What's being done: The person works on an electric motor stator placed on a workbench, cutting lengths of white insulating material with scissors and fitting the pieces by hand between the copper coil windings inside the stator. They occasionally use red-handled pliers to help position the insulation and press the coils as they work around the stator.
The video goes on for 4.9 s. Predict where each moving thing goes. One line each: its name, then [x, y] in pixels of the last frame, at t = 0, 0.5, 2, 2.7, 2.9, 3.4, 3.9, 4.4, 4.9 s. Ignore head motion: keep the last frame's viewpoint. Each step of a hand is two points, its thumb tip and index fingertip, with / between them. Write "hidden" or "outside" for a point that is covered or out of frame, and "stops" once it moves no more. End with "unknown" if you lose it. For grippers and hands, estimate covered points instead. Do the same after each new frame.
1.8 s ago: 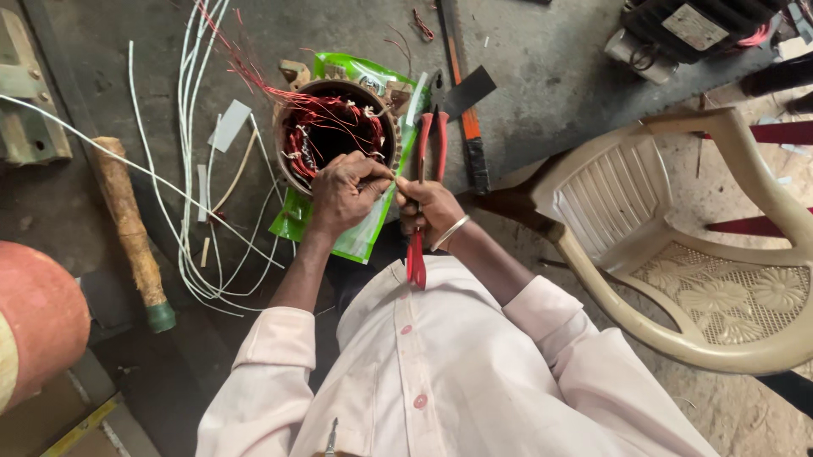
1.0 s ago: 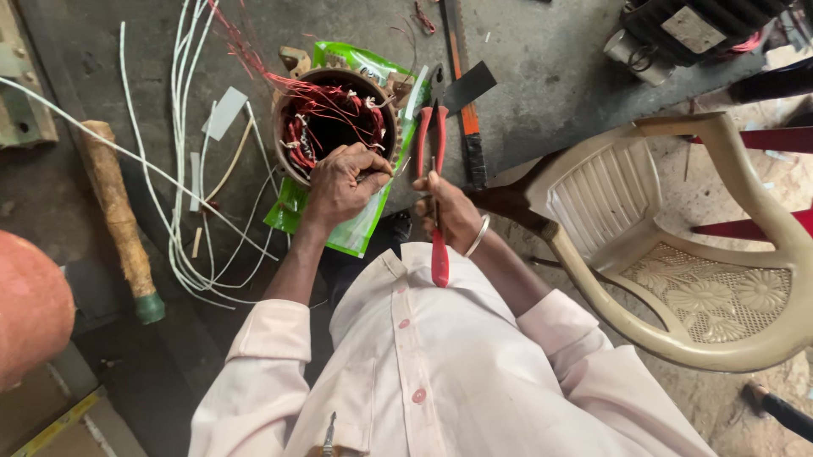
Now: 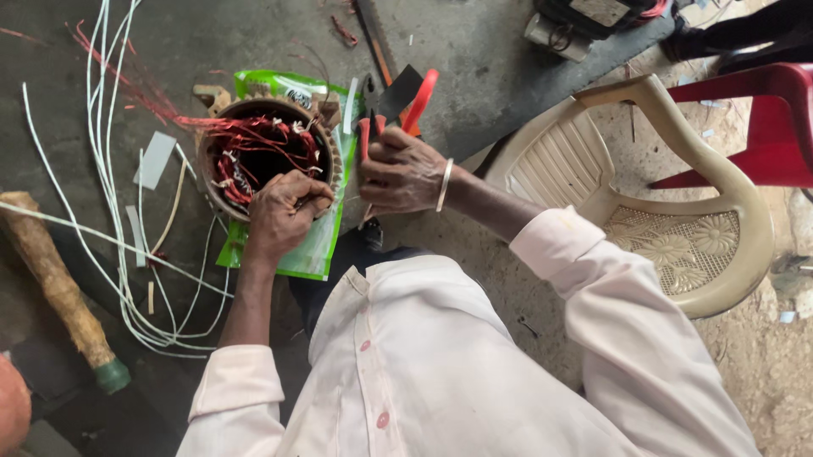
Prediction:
red-handled scissors: [404, 127] [384, 247] [372, 216] [406, 233] [402, 224] [401, 176] [392, 223] [404, 234] [415, 244]
right hand: [362, 214]/[369, 189] [354, 192]/[362, 208] [350, 240]/[346, 225] [352, 179]/[366, 210] [385, 163]/[379, 191] [364, 193]/[368, 183] [365, 198]/[354, 176] [376, 193]/[368, 174] [397, 183]/[391, 178]

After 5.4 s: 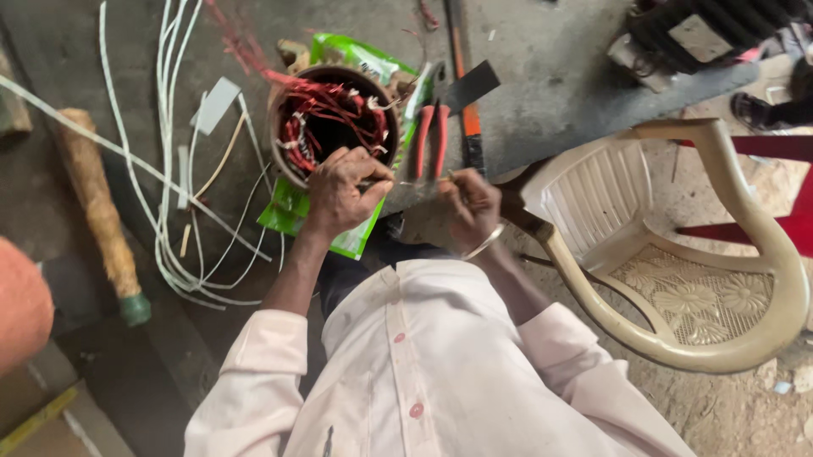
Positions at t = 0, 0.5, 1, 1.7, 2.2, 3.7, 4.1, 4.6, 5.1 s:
red-handled scissors: [469, 193] [489, 120] [454, 111] [433, 241] [430, 249] [450, 253] [428, 254] [429, 259] [408, 252]
left hand: [389, 184]/[386, 180] [390, 189]/[388, 180] [391, 188]/[390, 178] [391, 182]/[389, 177] [391, 183]/[389, 179] [380, 181]/[368, 183] stops
right hand: [439, 179]/[438, 182] [422, 203]/[429, 175] [407, 189]/[413, 167] [418, 191]/[408, 178] [405, 185]/[397, 178] [446, 191]/[430, 200] [388, 197]/[389, 192] [418, 193]/[410, 194] [382, 203]/[387, 169]

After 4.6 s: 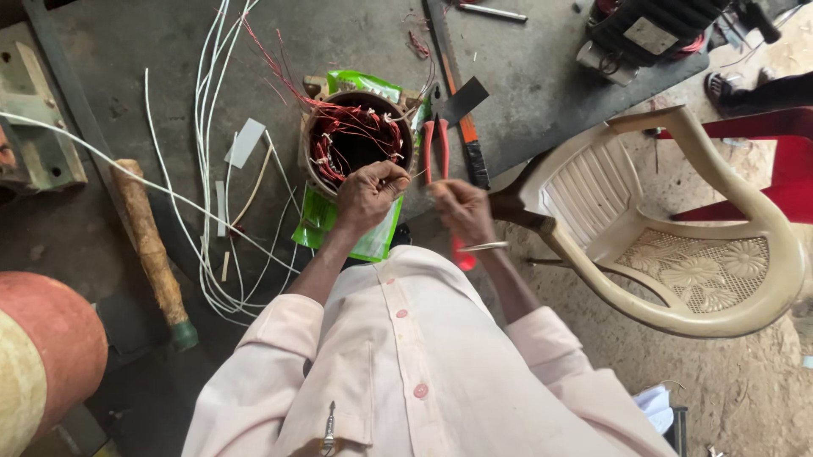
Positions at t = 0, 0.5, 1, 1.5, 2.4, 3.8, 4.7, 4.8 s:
red-handled scissors: [457, 241] [441, 233] [497, 232] [471, 249] [462, 108] [502, 112] [482, 44] [473, 53]
left hand: [406, 180]/[404, 177] [406, 181]/[403, 180] [407, 179]/[407, 175] [399, 164]/[395, 150] [431, 116]/[430, 109] [426, 129]/[426, 124] stops
right hand: [441, 184]/[433, 187] [414, 192]/[413, 165] [480, 176]/[475, 165] [461, 207]/[451, 202] [414, 37]/[402, 36] [445, 138]/[456, 109] [452, 144]/[450, 109] [442, 137]/[439, 104]

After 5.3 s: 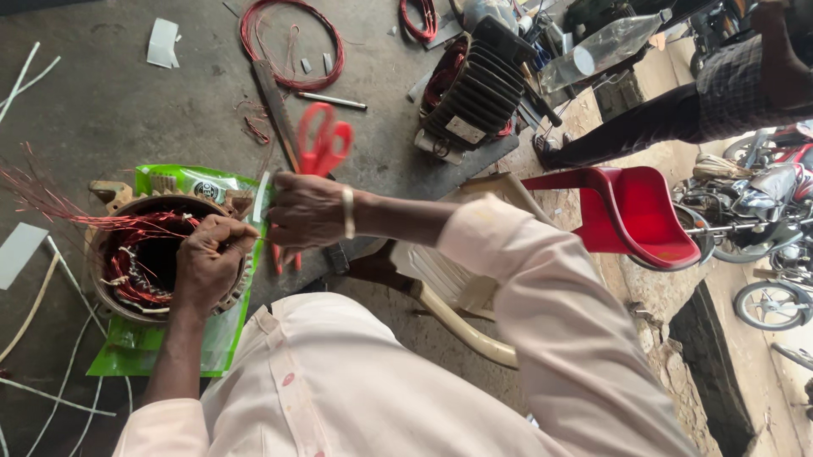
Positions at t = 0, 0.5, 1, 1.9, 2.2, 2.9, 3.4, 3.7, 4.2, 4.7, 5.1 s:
red-handled scissors: [309, 171] [301, 294] [317, 290] [272, 169] [262, 172] [285, 297] [298, 303] [316, 256] [309, 229] [334, 188] [336, 238]
left hand: [253, 238]/[250, 230] [257, 233]/[254, 224] [257, 233]/[254, 227] [250, 244]/[255, 236] [251, 244]/[253, 235] [257, 236]/[253, 232] [261, 236]/[257, 232] [258, 237]/[258, 230] [256, 239]/[255, 230] [264, 233]/[257, 225] [266, 221]/[264, 215]
right hand: [283, 271]/[286, 236] [262, 225]/[264, 253] [284, 221]/[281, 243] [264, 250]/[262, 230] [263, 237]/[260, 221] [266, 226]/[268, 255] [286, 228]/[291, 257] [265, 239]/[276, 248] [270, 253]/[283, 242] [289, 246]/[286, 225] [303, 216]/[303, 210]

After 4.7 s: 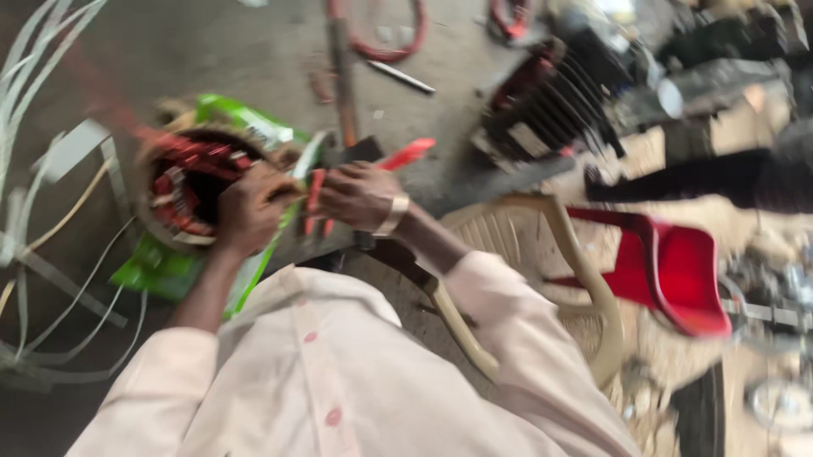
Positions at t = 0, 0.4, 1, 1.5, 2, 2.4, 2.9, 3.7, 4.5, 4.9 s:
red-handled scissors: [379, 169] [367, 219] [348, 228] [359, 196] [363, 135] [350, 111] [353, 227] [368, 181] [380, 148] [370, 183]
left hand: [298, 196]/[294, 186] [304, 184]/[303, 178] [307, 183]/[304, 179] [305, 181]/[303, 176] [303, 180]/[302, 176] [301, 178]/[299, 172] stops
right hand: [319, 215]/[321, 194] [340, 188]/[342, 183] [330, 175]/[328, 178] [299, 195]/[319, 187] [313, 198]/[325, 172] [314, 194]/[319, 164] [322, 169]/[336, 186] [319, 187]/[343, 183] [321, 189]/[337, 177] [307, 179]/[325, 175]

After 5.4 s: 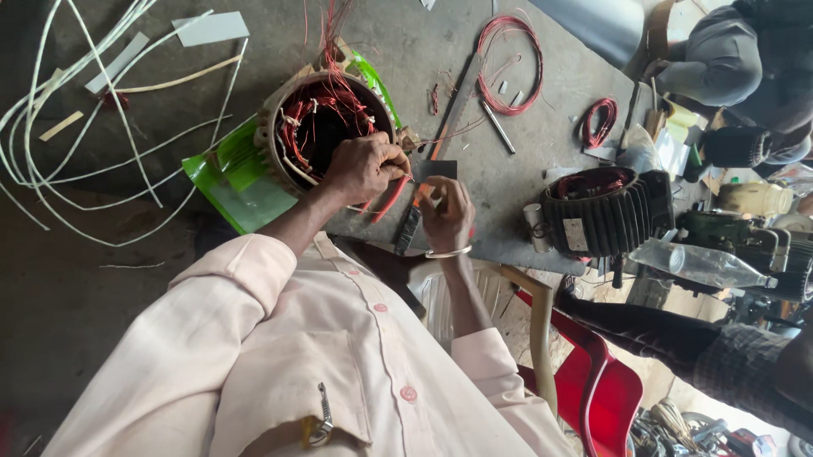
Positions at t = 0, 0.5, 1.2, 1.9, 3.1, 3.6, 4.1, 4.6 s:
red-handled scissors: [455, 218] [412, 241] [395, 230] [477, 163] [393, 222] [409, 214] [451, 217] [402, 235]
right hand: [422, 188]/[428, 182] [421, 178]/[417, 190] [424, 174]/[406, 193] [404, 194]/[432, 178] [426, 163]/[412, 191] [409, 167]/[404, 188] [411, 175]/[430, 179] [412, 167]/[409, 187]

